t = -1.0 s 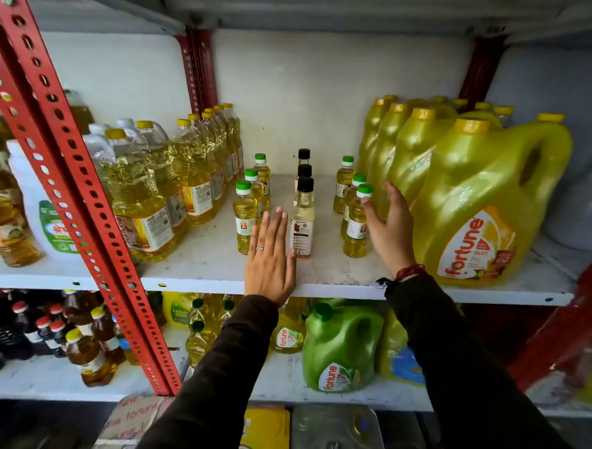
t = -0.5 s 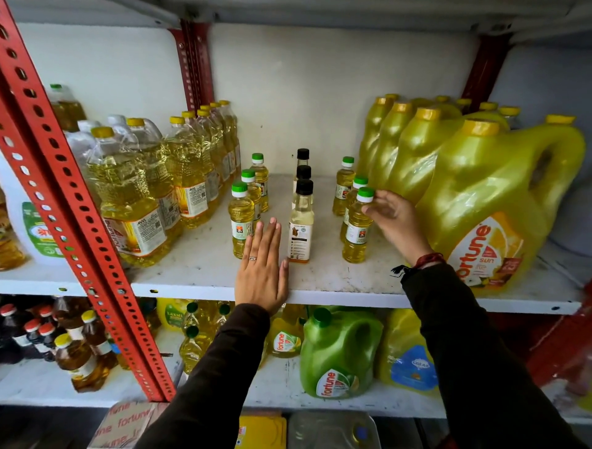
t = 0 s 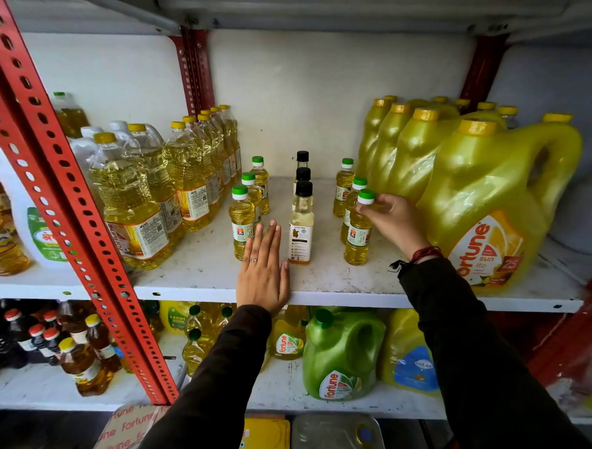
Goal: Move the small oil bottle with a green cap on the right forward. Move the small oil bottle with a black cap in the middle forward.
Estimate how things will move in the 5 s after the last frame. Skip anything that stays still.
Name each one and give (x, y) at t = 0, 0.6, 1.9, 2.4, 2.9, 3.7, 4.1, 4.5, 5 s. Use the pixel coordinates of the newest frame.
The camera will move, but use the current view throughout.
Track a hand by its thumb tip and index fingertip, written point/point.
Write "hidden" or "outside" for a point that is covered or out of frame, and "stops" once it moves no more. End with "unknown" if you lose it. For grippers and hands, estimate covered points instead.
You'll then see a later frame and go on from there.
small green-capped oil bottle: (359, 230) (357, 231) (369, 253) (369, 254) (370, 248) stops
small black-capped oil bottle: (302, 226) (302, 226) (302, 226) (302, 226) (302, 226) (301, 226) (301, 228) (304, 244) (303, 247)
right hand: (356, 206)/(364, 201) (351, 205)/(361, 202) (364, 224)/(372, 219) (361, 223)/(371, 220) (334, 188)/(355, 161) (285, 209)/(307, 200) (292, 211)/(298, 210) (295, 223)/(300, 221) (292, 226)/(300, 226)

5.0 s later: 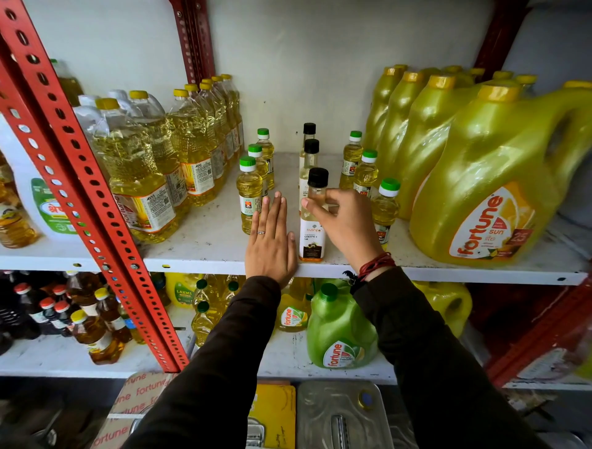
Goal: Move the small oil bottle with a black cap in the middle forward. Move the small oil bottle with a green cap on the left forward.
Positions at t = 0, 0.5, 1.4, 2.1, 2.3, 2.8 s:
small green-capped oil bottle: (250, 197) (250, 197) (246, 198) (246, 200) (245, 208) (242, 220)
left hand: (291, 232)/(279, 200) (289, 233)/(278, 199) (227, 230)/(218, 195) stops
right hand: (303, 198)/(310, 198) (300, 178)/(330, 159) (237, 175)/(246, 167) (234, 175)/(244, 173) (232, 180)/(243, 179) (228, 191)/(241, 186)

